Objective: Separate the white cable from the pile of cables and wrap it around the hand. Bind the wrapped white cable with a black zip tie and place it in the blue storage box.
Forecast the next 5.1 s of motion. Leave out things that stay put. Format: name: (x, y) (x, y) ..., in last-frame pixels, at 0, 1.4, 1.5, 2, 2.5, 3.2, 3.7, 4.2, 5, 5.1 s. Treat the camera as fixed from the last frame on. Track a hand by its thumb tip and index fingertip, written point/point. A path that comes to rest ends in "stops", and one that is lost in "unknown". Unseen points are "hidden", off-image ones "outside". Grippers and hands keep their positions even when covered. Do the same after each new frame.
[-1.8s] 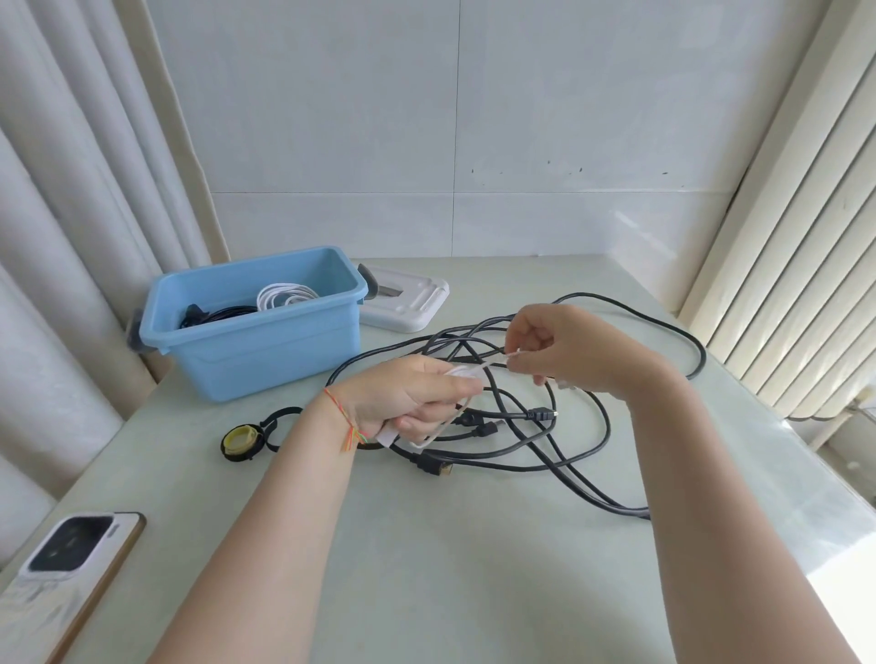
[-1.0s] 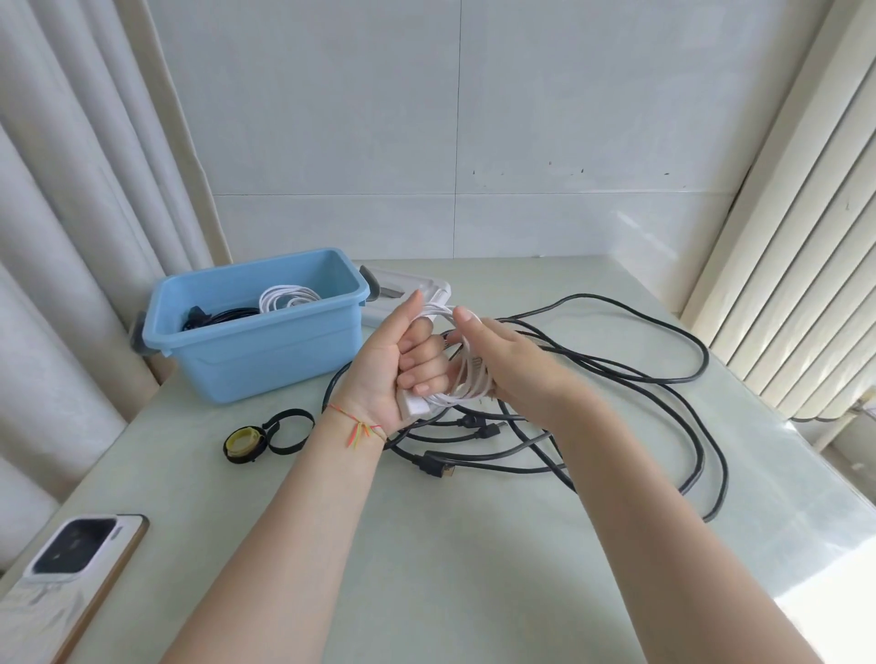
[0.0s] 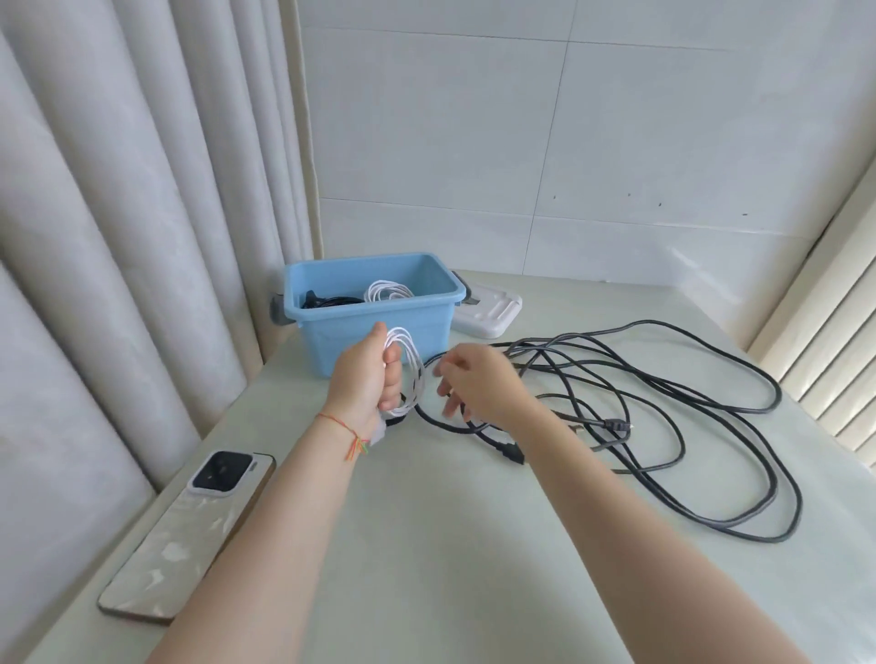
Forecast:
white cable: (401, 374) (498, 354) (498, 351) (501, 340) (511, 365) (510, 371) (533, 374) (534, 399) (522, 386) (528, 384)
black cable tie strap: hidden (512, 316) (510, 316) (507, 327) (518, 358) (525, 319) (546, 303) (543, 315) (507, 326) (526, 328)
left hand: (383, 325)/(386, 358) (502, 317)/(507, 340) (502, 301)/(506, 332) (491, 300)/(524, 320) (510, 324)/(527, 360) (512, 327)/(514, 367) (532, 342)/(525, 367) (538, 356)/(545, 366) (509, 332)/(511, 339) (513, 332)/(516, 336)
right hand: (448, 366)/(439, 378) (519, 321)/(519, 337) (515, 322)/(520, 340) (507, 339)/(507, 350) (507, 358)/(537, 363) (545, 352)/(508, 324) (540, 335)/(527, 311) (546, 338)/(524, 308) (524, 342)/(521, 339) (528, 344)/(527, 343)

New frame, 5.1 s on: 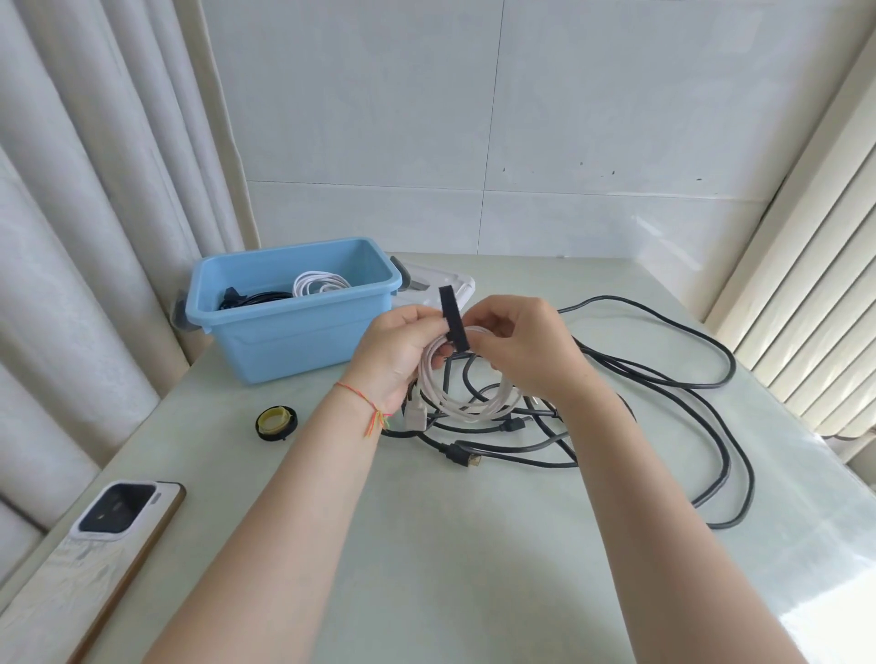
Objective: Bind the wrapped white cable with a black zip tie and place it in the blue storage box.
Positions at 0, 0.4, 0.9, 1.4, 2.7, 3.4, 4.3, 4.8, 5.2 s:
black cable tie strap: (454, 320) (453, 327) (471, 347) (469, 349) (490, 318) (465, 348) (468, 347) (475, 330) (471, 312)
left hand: (448, 323)/(451, 329) (467, 317)/(464, 320) (456, 326)/(452, 328) (452, 337)/(457, 323) (481, 346)/(482, 330) (471, 332)/(473, 324) (462, 332)/(475, 320) (476, 337)/(477, 315) (470, 332)/(470, 311)
right hand: (463, 337)/(461, 336) (468, 331)/(475, 337) (467, 326)/(470, 334) (470, 329)/(469, 333) (492, 328)/(491, 298) (488, 327)/(469, 322) (476, 332)/(482, 331) (473, 344)/(472, 324) (489, 332)/(458, 318)

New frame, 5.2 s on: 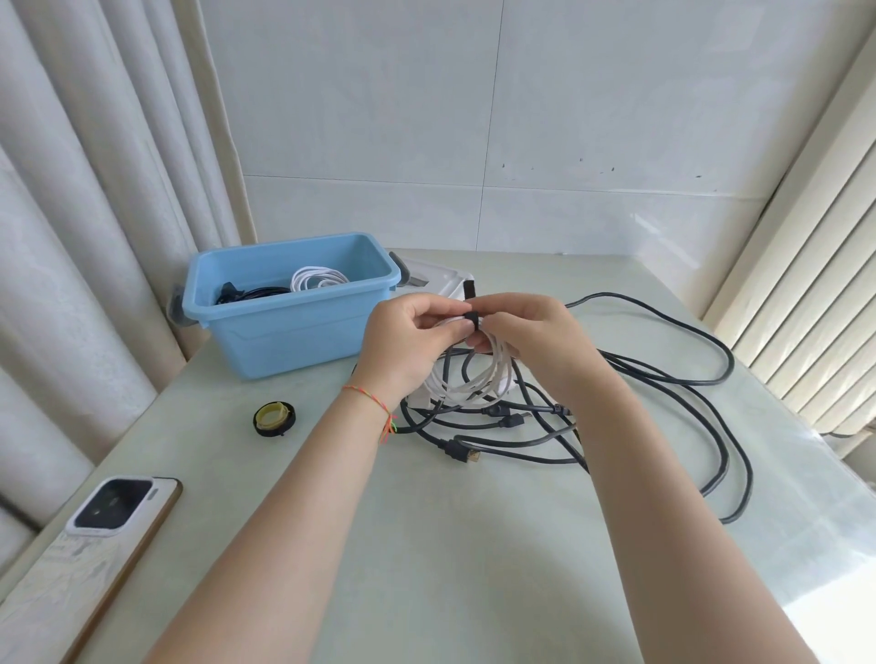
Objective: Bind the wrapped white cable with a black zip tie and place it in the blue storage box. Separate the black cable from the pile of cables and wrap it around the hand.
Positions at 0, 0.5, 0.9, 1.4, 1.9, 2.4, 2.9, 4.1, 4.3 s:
white cable: (468, 367) (475, 370) (472, 371) (467, 373) (390, 256) (280, 220) (316, 274) (299, 282) (299, 282)
black cable tie strap: (471, 308) (475, 316) (468, 329) (469, 326) (418, 217) (317, 219) hidden (320, 270) (320, 270)
thick black HDMI cable: (627, 389) (627, 389) (627, 389) (627, 389) (627, 389) (627, 389) (627, 389) (534, 340) (529, 354)
left hand: (469, 328)/(470, 307) (467, 323)/(467, 312) (453, 320)/(460, 311) (455, 324)/(461, 318) (305, 249)/(317, 254) (274, 217)/(266, 222) (310, 257)/(309, 282) (497, 328)/(490, 344) (485, 336)/(483, 349)
right hand: (489, 328)/(458, 314) (478, 331)/(471, 305) (486, 323)/(468, 320) (469, 336)/(468, 319) (421, 231)/(427, 226) (323, 219)/(325, 226) (371, 249)/(367, 262) (659, 202)/(650, 203) (707, 223)/(679, 222)

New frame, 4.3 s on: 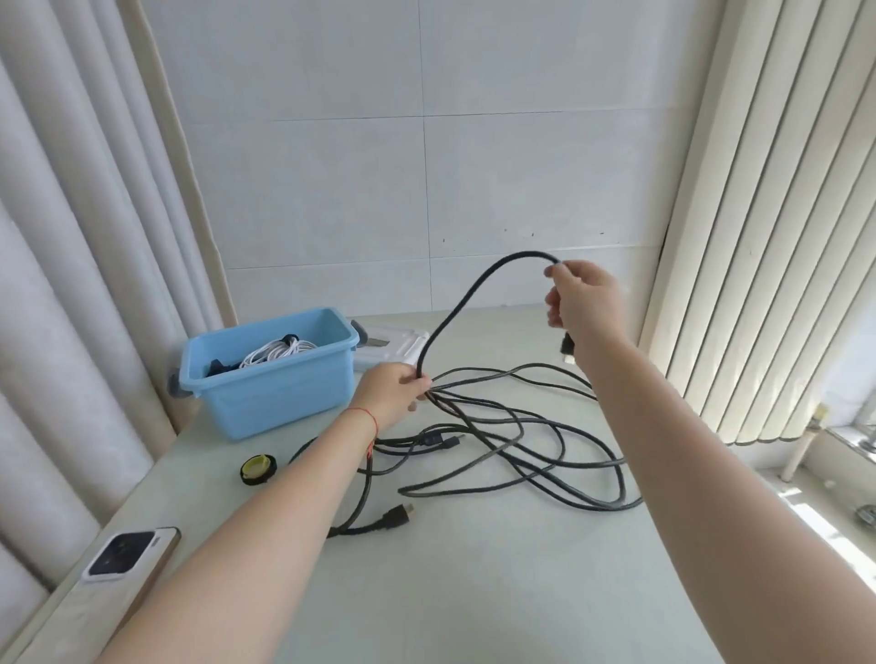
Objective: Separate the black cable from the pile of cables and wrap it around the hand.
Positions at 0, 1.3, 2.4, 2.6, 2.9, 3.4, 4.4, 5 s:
thick black HDMI cable: (452, 383) (504, 372) (532, 386) (508, 376) (511, 382) (483, 397) (479, 365) (456, 438)
left hand: (427, 377)/(428, 388) (475, 384)/(480, 387) (492, 404)/(491, 404) (453, 350)/(458, 355) (473, 357)/(457, 387) (430, 341)/(418, 314) (432, 262)/(430, 277) (463, 303)/(455, 316)
right hand: (561, 276)/(544, 277) (505, 261)/(495, 278) (512, 286)/(505, 298) (521, 369)/(544, 386) (568, 344)/(543, 336) (501, 288)/(504, 299) (548, 308)/(557, 326) (450, 338)/(465, 289)

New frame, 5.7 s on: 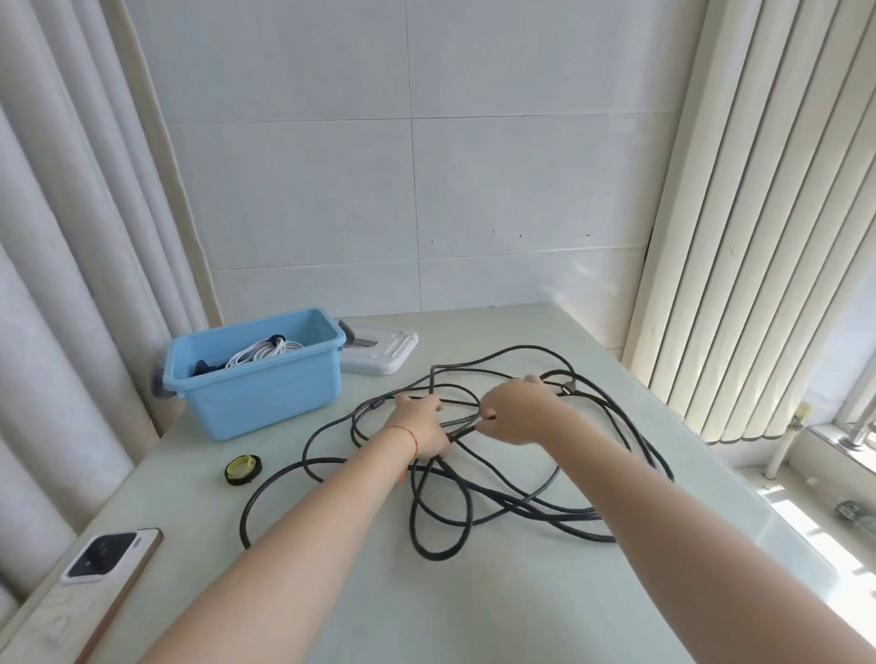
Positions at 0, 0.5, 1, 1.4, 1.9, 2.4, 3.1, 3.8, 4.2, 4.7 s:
thick black HDMI cable: (472, 459) (495, 417) (480, 442) (486, 391) (494, 378) (503, 381) (576, 431) (514, 354) (499, 373) (493, 397)
thin black cable: (458, 411) (454, 403) (451, 387) (466, 412) (479, 426) (477, 426) (468, 418) (478, 434) stops
left hand: (443, 448)/(443, 411) (349, 346)/(353, 332) (393, 364)/(393, 356) (391, 366)/(373, 367) (369, 374)/(368, 382) (387, 385)/(398, 391) (360, 382)/(360, 388) (426, 371)/(410, 388) (473, 322)/(464, 340) (464, 372)/(479, 372)
right hand: (478, 417)/(494, 424) (597, 374)/(586, 367) (483, 428)/(462, 418) (508, 361)/(508, 364) (571, 346)/(568, 367) (520, 359)/(515, 364) (597, 288)/(582, 285) (651, 270)/(628, 286) (526, 321)/(524, 247) (489, 312)/(490, 335)

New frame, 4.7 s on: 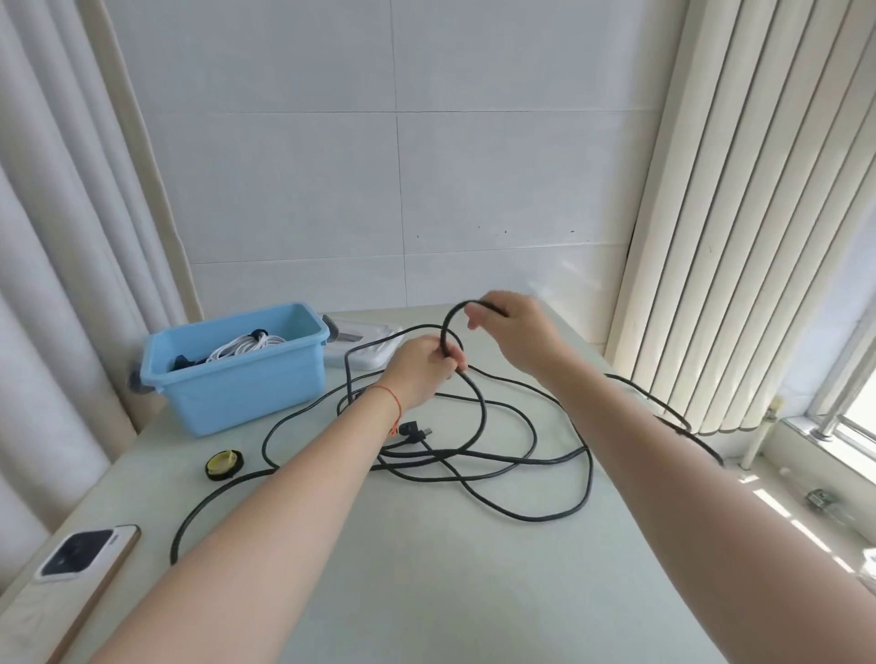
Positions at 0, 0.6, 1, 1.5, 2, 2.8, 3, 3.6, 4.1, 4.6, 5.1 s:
thick black HDMI cable: (476, 390) (524, 366) (521, 375) (464, 338) (456, 348) (465, 381) (456, 392) (458, 379) (423, 363) (416, 372) (409, 386)
left hand: (448, 366)/(463, 366) (470, 360)/(464, 380) (467, 311)/(477, 327) (395, 351)/(404, 365) (394, 352)/(404, 372) (347, 290)/(366, 284) (427, 322)/(439, 335) (381, 328)/(364, 369) (325, 334)/(315, 374) (351, 331)/(342, 367) (435, 357)/(432, 378)
right hand: (471, 306)/(473, 329) (582, 297)/(573, 285) (479, 313)/(484, 316) (552, 309)/(553, 287) (467, 282)/(475, 293) (499, 391)/(496, 388) (455, 385)/(454, 390) (476, 344)/(484, 349) (483, 412)/(492, 409) (522, 341)/(513, 347) (446, 427)/(423, 413)

